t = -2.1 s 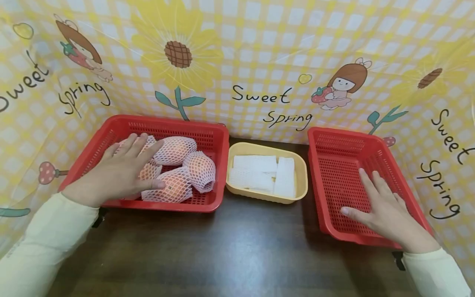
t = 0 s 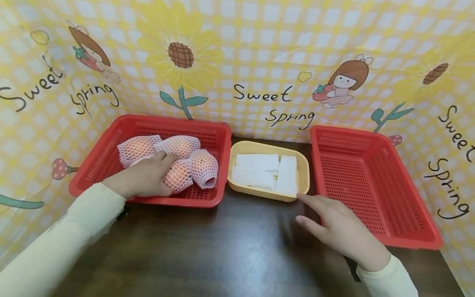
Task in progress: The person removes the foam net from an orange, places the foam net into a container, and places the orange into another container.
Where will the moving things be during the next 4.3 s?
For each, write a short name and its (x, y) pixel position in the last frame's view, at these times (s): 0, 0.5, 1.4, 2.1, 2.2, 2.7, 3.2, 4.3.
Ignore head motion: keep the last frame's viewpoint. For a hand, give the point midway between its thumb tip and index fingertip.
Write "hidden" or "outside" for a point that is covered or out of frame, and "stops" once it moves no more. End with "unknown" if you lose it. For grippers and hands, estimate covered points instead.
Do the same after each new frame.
orange: (176, 175) (181, 177) (213, 196) (228, 205) (228, 206) (233, 209) (237, 212) (251, 205)
white foam net: (176, 177) (181, 177) (215, 197) (229, 207) (230, 207) (232, 210) (236, 213) (246, 206)
left hand: (171, 174) (177, 175) (209, 194) (223, 205) (224, 205) (228, 207) (233, 210) (220, 199)
right hand: (287, 206) (273, 203) (245, 201) (238, 203) (237, 204) (233, 207) (231, 209) (249, 206)

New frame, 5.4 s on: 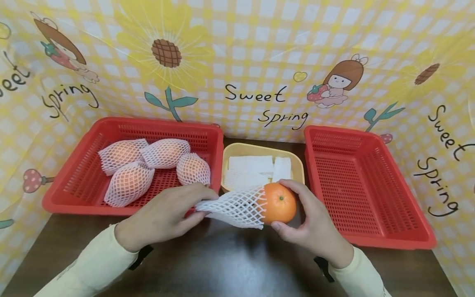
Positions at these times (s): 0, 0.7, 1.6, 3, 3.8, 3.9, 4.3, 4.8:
orange: (275, 204) (313, 177) (341, 143) (322, 151) (320, 150) (320, 150) (322, 152) (326, 156)
white foam net: (237, 208) (235, 212) (237, 214) (240, 218) (240, 218) (240, 219) (240, 220) (230, 231)
left hand: (205, 207) (204, 209) (206, 210) (210, 213) (211, 214) (211, 214) (212, 214) (218, 209)
right hand: (267, 203) (301, 173) (329, 137) (310, 149) (308, 148) (308, 148) (310, 147) (297, 150)

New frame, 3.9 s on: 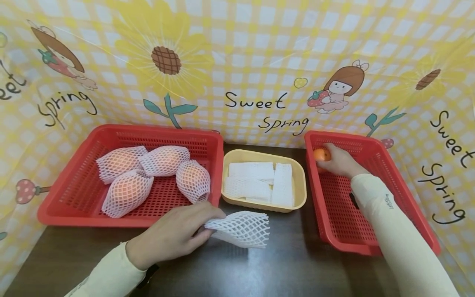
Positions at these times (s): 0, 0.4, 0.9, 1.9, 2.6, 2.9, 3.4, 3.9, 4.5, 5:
white foam net: (241, 229) (242, 230) (231, 241) (252, 262) (262, 257) (266, 251) (264, 227) (252, 202) (253, 174) (250, 171)
left hand: (212, 223) (212, 223) (219, 219) (237, 213) (243, 219) (241, 210) (248, 223) (242, 196) (240, 170) (239, 164)
right hand: (309, 154) (311, 153) (299, 157) (245, 243) (249, 233) (255, 224) (263, 205) (252, 191) (251, 167) (250, 164)

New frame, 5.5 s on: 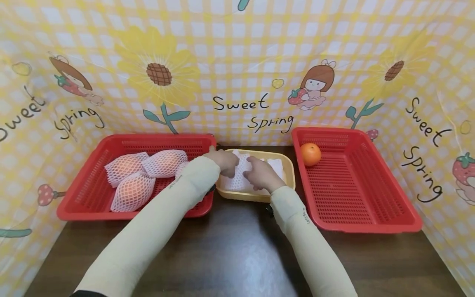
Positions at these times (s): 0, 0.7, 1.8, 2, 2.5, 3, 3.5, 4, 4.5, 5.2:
white foam net: (237, 172) (232, 175) (229, 167) (227, 165) (225, 163) (227, 166) (213, 160) stops
white foam net: (165, 163) (165, 163) (165, 163) (165, 163) (165, 163) (165, 163) (165, 163) (165, 163) (168, 162) (175, 161)
left hand: (227, 171) (222, 177) (221, 173) (220, 175) (218, 178) (217, 178) (218, 169) (167, 155) (153, 164) (166, 162)
right hand: (237, 165) (231, 167) (230, 171) (229, 169) (227, 176) (231, 179) (231, 175) stops

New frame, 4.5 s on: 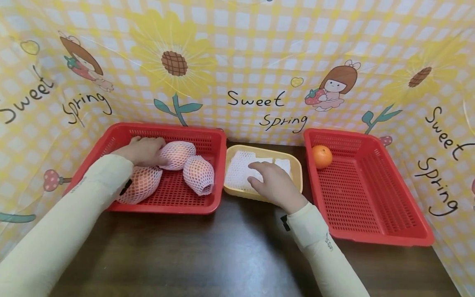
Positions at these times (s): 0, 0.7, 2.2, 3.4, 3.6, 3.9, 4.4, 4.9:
orange: (175, 155) (182, 154) (192, 160) (225, 189) (226, 190) (229, 189) (236, 189) (244, 189)
white foam net: (176, 155) (183, 154) (193, 160) (226, 189) (227, 190) (229, 191) (234, 192) (239, 191)
left hand: (161, 156) (174, 155) (185, 160) (214, 187) (216, 187) (219, 189) (220, 187) (215, 188)
right hand: (241, 172) (240, 174) (233, 172) (248, 184) (242, 187) (234, 193) (233, 193) (236, 191)

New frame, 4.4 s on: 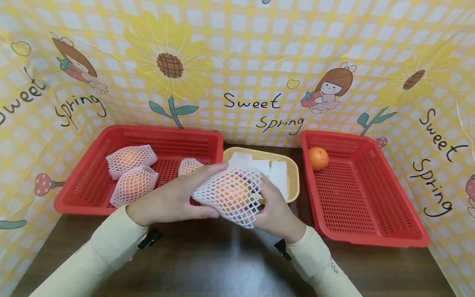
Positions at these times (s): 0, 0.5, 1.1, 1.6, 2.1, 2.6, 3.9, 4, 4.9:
orange: (232, 192) (241, 192) (251, 188) (256, 187) (268, 185) (290, 175) (324, 167) (322, 168) (320, 173)
white foam net: (230, 195) (235, 194) (233, 191) (227, 189) (227, 189) (225, 190) (221, 191) (221, 191) (225, 193)
left hand: (216, 190) (211, 191) (206, 189) (201, 187) (199, 187) (200, 189) (196, 189) (196, 189) (200, 191)
right hand: (229, 196) (232, 194) (241, 188) (247, 186) (257, 183) (284, 171) (311, 164) (310, 167) (307, 169)

